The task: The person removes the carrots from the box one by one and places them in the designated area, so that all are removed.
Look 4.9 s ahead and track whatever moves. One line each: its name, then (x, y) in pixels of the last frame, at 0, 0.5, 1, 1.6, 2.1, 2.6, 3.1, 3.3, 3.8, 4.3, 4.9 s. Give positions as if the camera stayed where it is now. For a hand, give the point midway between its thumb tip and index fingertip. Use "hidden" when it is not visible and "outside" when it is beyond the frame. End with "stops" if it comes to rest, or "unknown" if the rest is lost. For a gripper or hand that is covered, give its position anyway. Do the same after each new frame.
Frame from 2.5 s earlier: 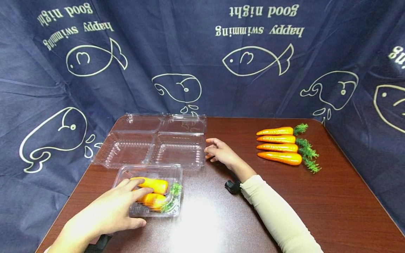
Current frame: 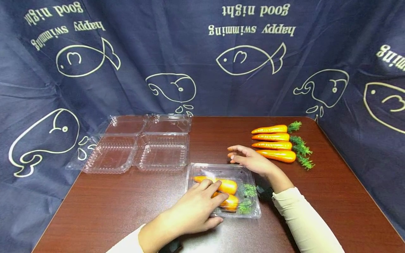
clear plastic clamshell box: (223, 190) (225, 178) (221, 166) (218, 155) (218, 155) (219, 155) (222, 154) stops
orange carrot with green top: (220, 186) (222, 175) (219, 164) (216, 153) (216, 153) (216, 153) (220, 152) stops
orange carrot with green top: (222, 202) (225, 190) (221, 177) (218, 164) (217, 165) (217, 165) (222, 163) stops
left hand: (229, 208) (232, 193) (227, 178) (214, 160) (192, 164) (194, 167) (198, 170) (199, 169) (203, 167) stops
right hand: (233, 154) (246, 146) (257, 148) (253, 159) (252, 163) (251, 166) stops

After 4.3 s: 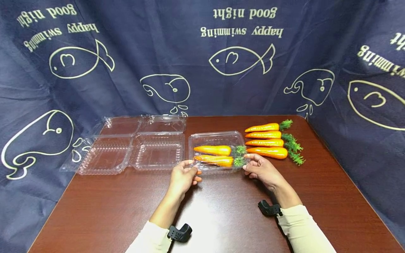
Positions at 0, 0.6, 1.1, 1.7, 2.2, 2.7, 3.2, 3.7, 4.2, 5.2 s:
orange carrot with green top: (216, 150) (216, 150) (216, 149) (217, 149) (217, 149) (217, 150) (216, 149) (217, 149) (217, 151) (213, 159)
orange carrot with green top: (217, 161) (217, 160) (217, 160) (218, 161) (218, 161) (218, 161) (217, 160) (218, 160) (217, 162) (213, 170)

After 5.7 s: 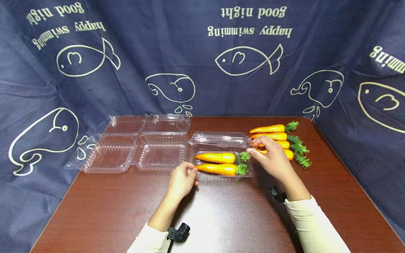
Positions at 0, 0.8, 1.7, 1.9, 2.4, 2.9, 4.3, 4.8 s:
right hand: (255, 150) (254, 123) (245, 130) (245, 133) (244, 138) (247, 130) (214, 156) (210, 164)

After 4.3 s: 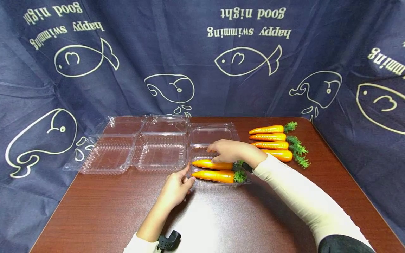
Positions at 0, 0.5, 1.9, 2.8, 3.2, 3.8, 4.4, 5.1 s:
orange carrot with green top: (216, 164) (216, 165) (216, 164) (216, 162) (217, 156) (218, 153) (224, 152) (244, 151)
right hand: (213, 157) (210, 164) (211, 163) (211, 163) (213, 157) (214, 154) (221, 153) (241, 151)

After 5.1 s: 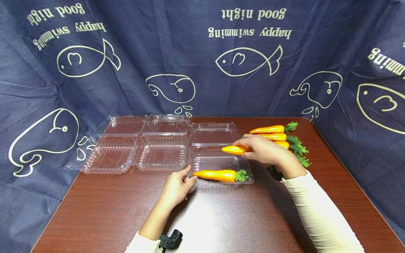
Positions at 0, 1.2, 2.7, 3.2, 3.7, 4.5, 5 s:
orange carrot with green top: (245, 150) (276, 163) stops
right hand: (242, 151) (273, 162) (274, 164) (268, 158) (251, 155) (219, 164) (212, 172)

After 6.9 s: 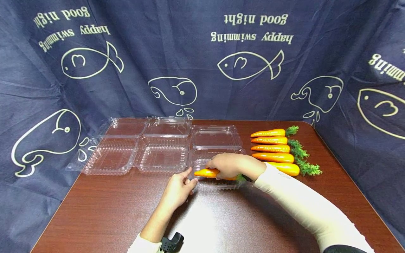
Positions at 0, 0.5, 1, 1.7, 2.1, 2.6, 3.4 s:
orange carrot with green top: (219, 174) (225, 163) (241, 161) (265, 167) (276, 169) (279, 172) (279, 176)
right hand: (217, 176) (222, 164) (240, 163) (263, 166) (275, 171) (278, 173) (279, 178)

